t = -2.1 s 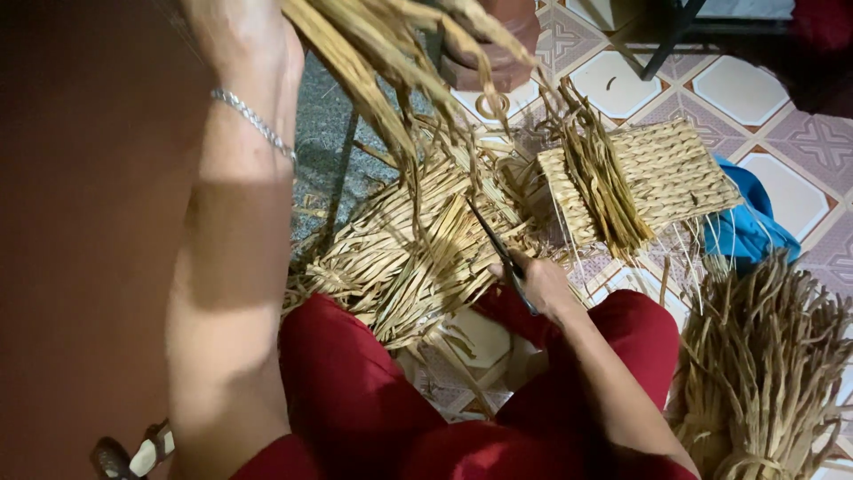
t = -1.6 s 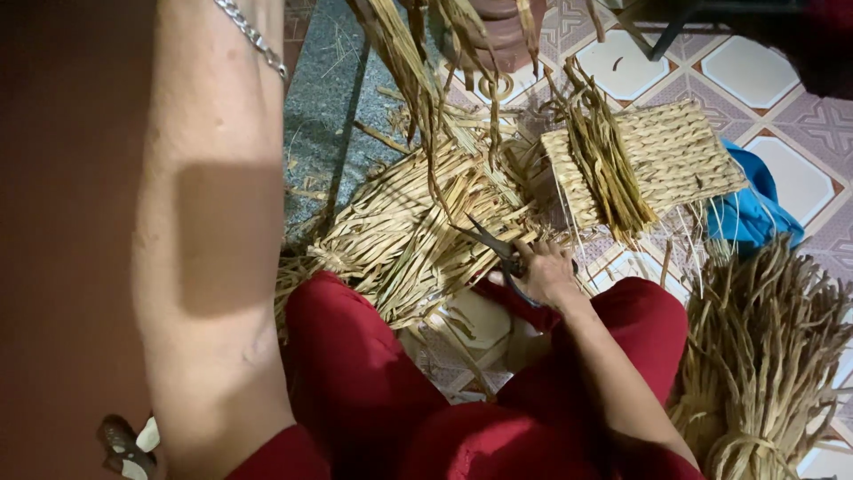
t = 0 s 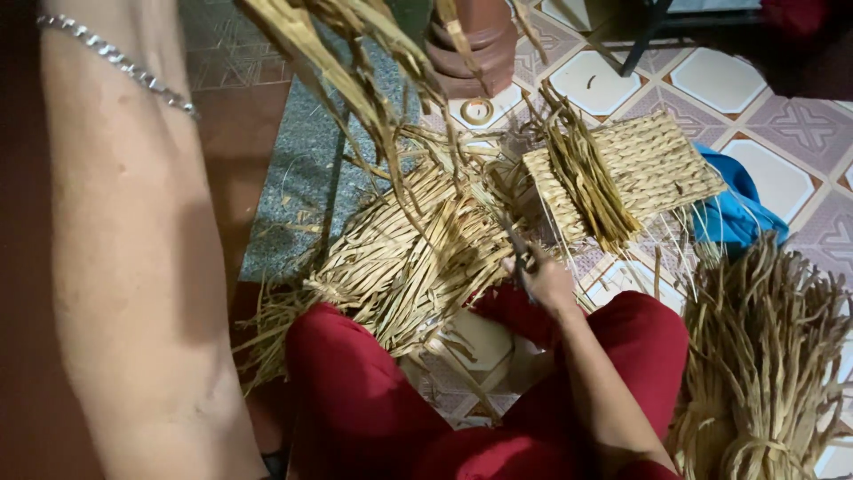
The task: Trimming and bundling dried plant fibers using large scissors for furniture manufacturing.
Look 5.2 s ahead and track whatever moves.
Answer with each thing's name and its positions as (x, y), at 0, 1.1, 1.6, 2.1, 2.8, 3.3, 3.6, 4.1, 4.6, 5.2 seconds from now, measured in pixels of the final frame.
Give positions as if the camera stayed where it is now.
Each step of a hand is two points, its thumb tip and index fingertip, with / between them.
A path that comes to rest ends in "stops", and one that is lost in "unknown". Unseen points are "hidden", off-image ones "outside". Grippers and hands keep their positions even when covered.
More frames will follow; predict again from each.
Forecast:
large black scissors: (518, 245) (547, 222) (531, 228) (512, 304) (504, 379) (505, 360) (506, 349) (510, 373) (528, 353) (502, 320)
bundle of dried plant fibers: (340, 60) hidden (332, 35) outside (570, 155) (566, 159) (570, 167) (566, 185) (581, 189) (581, 189)
right hand: (509, 265)/(529, 252) (531, 259)/(566, 211) (518, 253)/(539, 225) (514, 320)/(525, 312) (516, 369)/(519, 357) (516, 358)/(519, 348) (517, 358)/(522, 347) (520, 368)/(523, 355) (528, 364)/(532, 338) (499, 338)/(515, 321)

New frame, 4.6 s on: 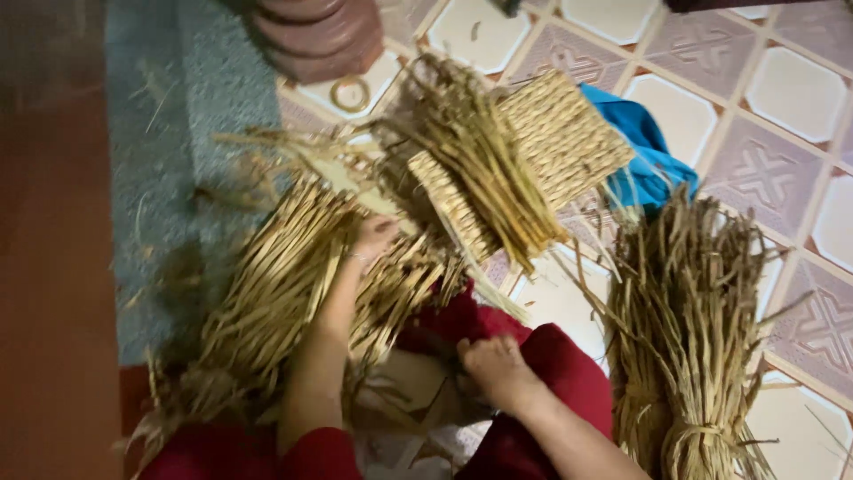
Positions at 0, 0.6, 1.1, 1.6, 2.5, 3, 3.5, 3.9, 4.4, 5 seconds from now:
large black scissors: (464, 367) (432, 340) (418, 308) (380, 290) (366, 279) (351, 290) stops
bundle of dried plant fibers: hidden (339, 289) (327, 296) (319, 313) (311, 332) (326, 337) (336, 337) (331, 337) (342, 336) (335, 337)
left hand: (397, 227)/(396, 226) (357, 326)/(308, 303) (339, 312)/(320, 305) (335, 332)/(331, 319) (336, 348)/(334, 328) (344, 369)/(346, 335) (349, 365)/(344, 334) (329, 343)/(321, 319) (351, 340)/(346, 315) (371, 362)/(356, 336)
right hand: (465, 380)/(467, 349) (431, 362)/(446, 337) (423, 328)/(428, 306) (358, 313)/(367, 290) (339, 312)/(357, 303) (340, 326)/(347, 306) (341, 338)/(353, 320) (342, 333)/(353, 317) (329, 341)/(335, 302) (334, 332)/(343, 312)

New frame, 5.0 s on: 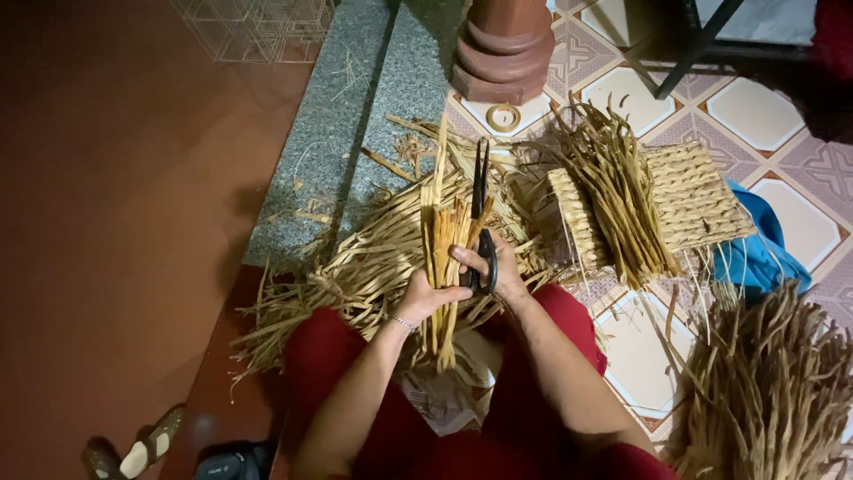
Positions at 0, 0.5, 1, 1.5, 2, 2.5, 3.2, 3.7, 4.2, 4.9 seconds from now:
large black scissors: (481, 227) (547, 199) (527, 223) (526, 217) (549, 212) (512, 247) (484, 270) (483, 274) (474, 281) (483, 278)
bundle of dried plant fibers: (445, 264) (438, 278) (446, 278) (440, 280) (433, 279) (433, 281) (421, 273) (432, 275) (423, 271) (426, 272)
left hand: (467, 293)/(460, 271) (450, 299)/(445, 287) (460, 304)/(440, 265) (456, 297)/(449, 276) (450, 292)/(450, 272) (453, 292)/(453, 278) (436, 274)/(432, 261) (448, 278)/(446, 267) (443, 272)/(395, 270) (444, 273)/(398, 271)
right hand: (457, 250)/(464, 242) (536, 215)/(533, 199) (525, 255)/(517, 211) (519, 236)/(519, 193) (538, 236)/(545, 193) (512, 277)/(507, 233) (488, 285)/(484, 256) (479, 290)/(482, 263) (469, 302)/(475, 266) (478, 302)/(480, 273)

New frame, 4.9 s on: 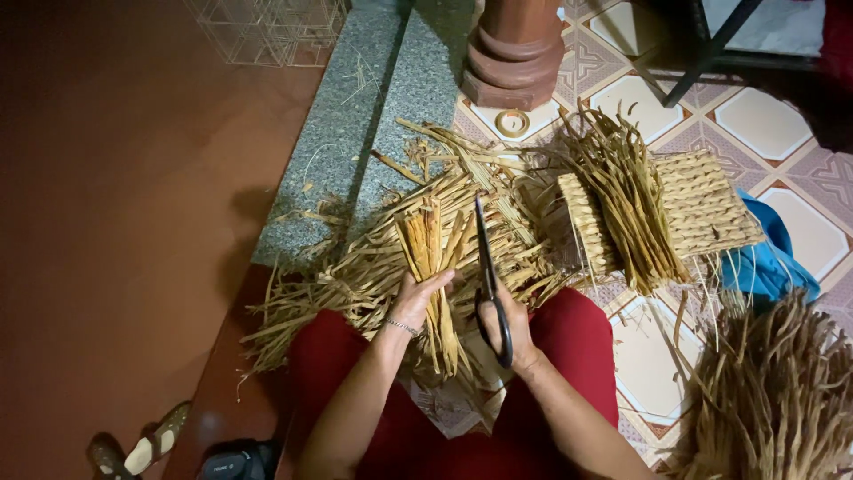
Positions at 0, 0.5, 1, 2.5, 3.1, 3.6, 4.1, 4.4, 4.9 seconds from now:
large black scissors: (489, 280) (474, 284) (482, 280) (474, 286) (470, 285) (470, 284) (493, 276) (466, 288) (466, 286)
left hand: (450, 274)/(404, 272) (441, 262)/(449, 266) (448, 270)/(456, 270) (433, 263)/(449, 277) (438, 268)/(449, 270) (432, 260)/(442, 258) (436, 260)/(447, 261) (431, 268)/(445, 275) (442, 280)/(453, 286)
right hand: (484, 303)/(485, 275) (474, 301)/(475, 270) (479, 297)/(483, 267) (474, 303)/(476, 275) (469, 308)/(475, 271) (469, 302)/(471, 277) (486, 294)/(489, 262) (467, 307)/(467, 274) (462, 310)/(470, 274)

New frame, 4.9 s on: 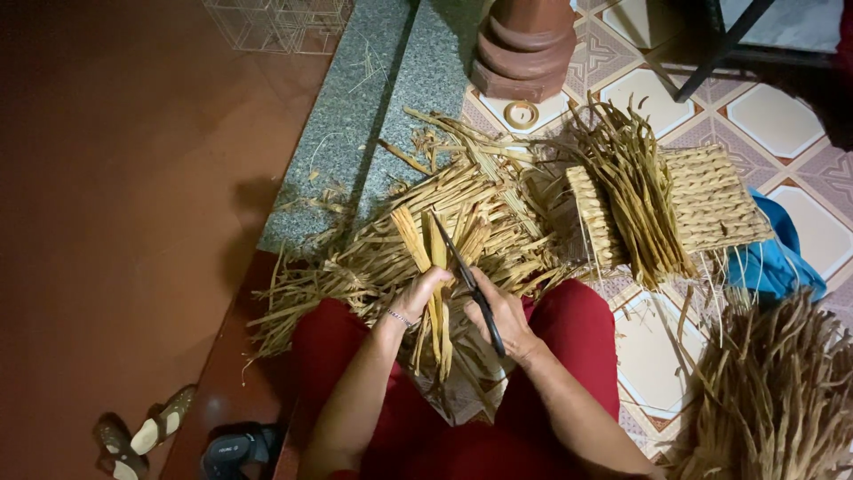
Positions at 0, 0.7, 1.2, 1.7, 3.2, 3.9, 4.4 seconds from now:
large black scissors: (471, 280) (468, 284) (469, 282) (469, 286) (533, 250) (584, 266) (538, 288)
bundle of dried plant fibers: (436, 272) (434, 270) (435, 271) (437, 273) (407, 227) (315, 73) (301, 50)
left hand: (446, 273)/(457, 279) (447, 267)/(449, 260) (445, 269)/(450, 264) (450, 283)/(456, 289) (431, 210)/(421, 203) outside/(299, 20) outside/(280, 9)
right hand: (467, 304)/(475, 267) (471, 306)/(470, 275) (471, 304)/(472, 270) (467, 306)/(471, 276) (529, 266)/(521, 278) (578, 273)/(570, 289) (525, 297)/(538, 271)

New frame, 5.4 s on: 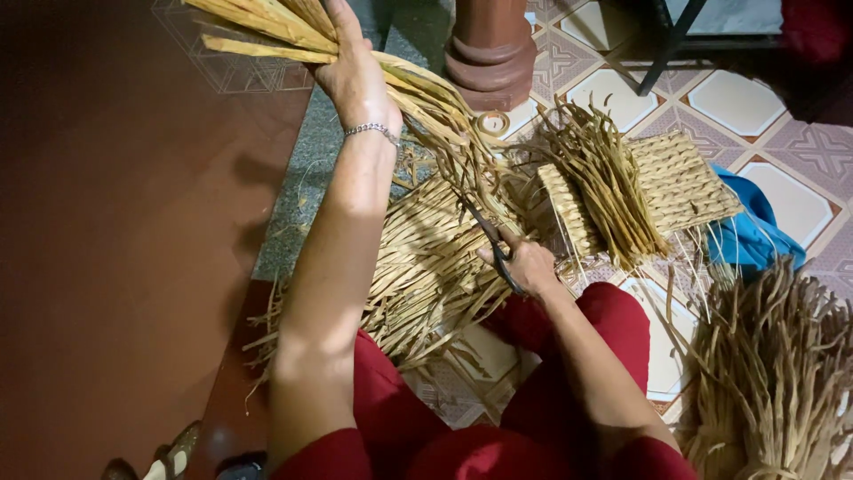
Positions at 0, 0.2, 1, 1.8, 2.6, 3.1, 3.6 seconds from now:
large black scissors: (492, 239) (490, 255) (530, 240) (521, 271) (511, 248) (522, 239) (524, 238)
bundle of dried plant fibers: (367, 69) (364, 66) (324, 107) (327, 115) (374, 94) (366, 94) (359, 98)
left hand: (333, 5)/(347, 26) (330, 1)/(343, 23) (286, 53)/(302, 60) (282, 66)/(294, 77) (348, 42)/(343, 60) (341, 40)/(335, 66) (331, 46)/(325, 67)
right hand: (480, 256)/(501, 228) (476, 266)/(490, 241) (513, 256)/(539, 227) (515, 295)/(528, 259) (499, 267)/(518, 242) (519, 266)/(541, 225) (508, 263)/(542, 228)

